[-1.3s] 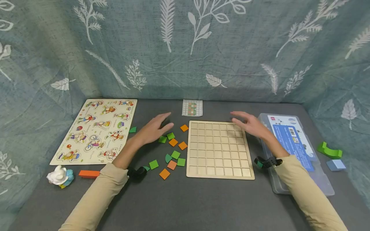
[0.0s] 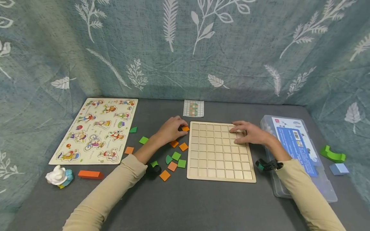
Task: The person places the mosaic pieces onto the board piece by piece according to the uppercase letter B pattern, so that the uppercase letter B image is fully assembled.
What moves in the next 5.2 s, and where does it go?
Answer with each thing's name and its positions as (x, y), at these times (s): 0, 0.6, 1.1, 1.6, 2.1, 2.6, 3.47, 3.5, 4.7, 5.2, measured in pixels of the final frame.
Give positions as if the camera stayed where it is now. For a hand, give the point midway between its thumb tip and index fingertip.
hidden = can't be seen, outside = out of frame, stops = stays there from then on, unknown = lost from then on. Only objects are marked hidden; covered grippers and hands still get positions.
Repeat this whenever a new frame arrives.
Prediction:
orange square tile: (185, 129) (187, 129) (198, 134) (210, 134) stops
light green square tile: (143, 141) (143, 141) (143, 141) (143, 141) (143, 141) (143, 141) (144, 140) (144, 140) (148, 137) (206, 134)
left hand: (181, 130) (182, 131) (192, 135) (203, 136) (200, 135) (133, 126) (139, 140) (139, 139) (144, 139) (199, 135)

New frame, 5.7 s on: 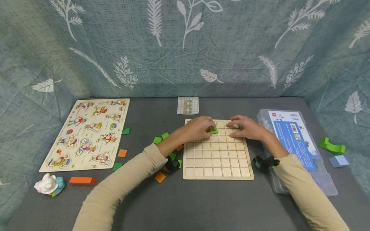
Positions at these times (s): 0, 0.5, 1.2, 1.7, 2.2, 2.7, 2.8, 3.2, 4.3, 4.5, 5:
dark green quarter-circle tile: (126, 132) (126, 132) (126, 132) (126, 131) (126, 130) (126, 131) (126, 131) (161, 124) (220, 130) stops
left hand: (206, 133) (206, 134) (204, 133) (128, 126) (125, 130) (125, 131) (125, 131) (160, 125) (215, 134) (215, 134) (213, 136)

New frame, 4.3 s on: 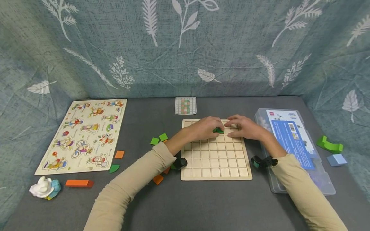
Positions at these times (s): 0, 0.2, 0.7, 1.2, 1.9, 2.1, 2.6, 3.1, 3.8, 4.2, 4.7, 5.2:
salmon orange square tile: (119, 155) (119, 155) (119, 155) (119, 155) (119, 155) (119, 155) (119, 155) (130, 149) (215, 139) (221, 139) stops
left hand: (213, 134) (213, 134) (211, 136) (158, 147) (117, 157) (117, 155) (117, 155) (128, 150) (207, 142) (214, 143) stops

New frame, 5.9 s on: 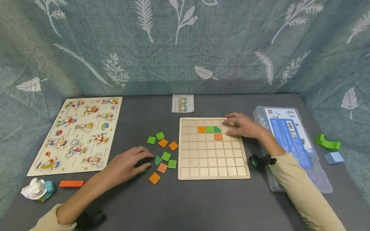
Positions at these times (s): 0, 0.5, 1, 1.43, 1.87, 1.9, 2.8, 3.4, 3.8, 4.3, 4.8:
dark green quarter-circle tile: (158, 160) (158, 160) (158, 160) (158, 161) (155, 161) (155, 161) (221, 145) stops
left hand: (148, 160) (150, 161) (153, 161) (154, 161) (152, 163) (152, 163) (215, 148) (215, 143) (213, 146) (208, 149) (146, 134)

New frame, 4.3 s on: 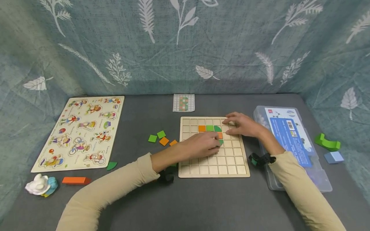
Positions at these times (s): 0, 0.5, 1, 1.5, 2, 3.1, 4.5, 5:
light green square tile: (153, 138) (153, 138) (153, 138) (153, 138) (151, 138) (212, 143) stops
left hand: (209, 148) (148, 132) (147, 137) (147, 139) (146, 137) (206, 144) (155, 133) (155, 134)

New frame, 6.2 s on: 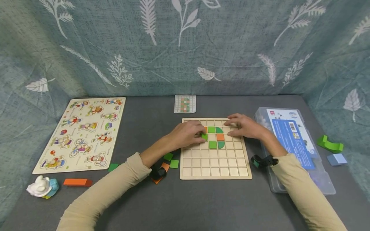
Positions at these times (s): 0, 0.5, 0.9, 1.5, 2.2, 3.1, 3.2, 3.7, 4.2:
orange square tile: (165, 143) (165, 143) (165, 143) (166, 142) (167, 141) (206, 145) stops
left hand: (198, 138) (185, 138) (160, 141) (161, 142) (162, 142) (198, 148) (198, 148) (188, 151) (155, 160)

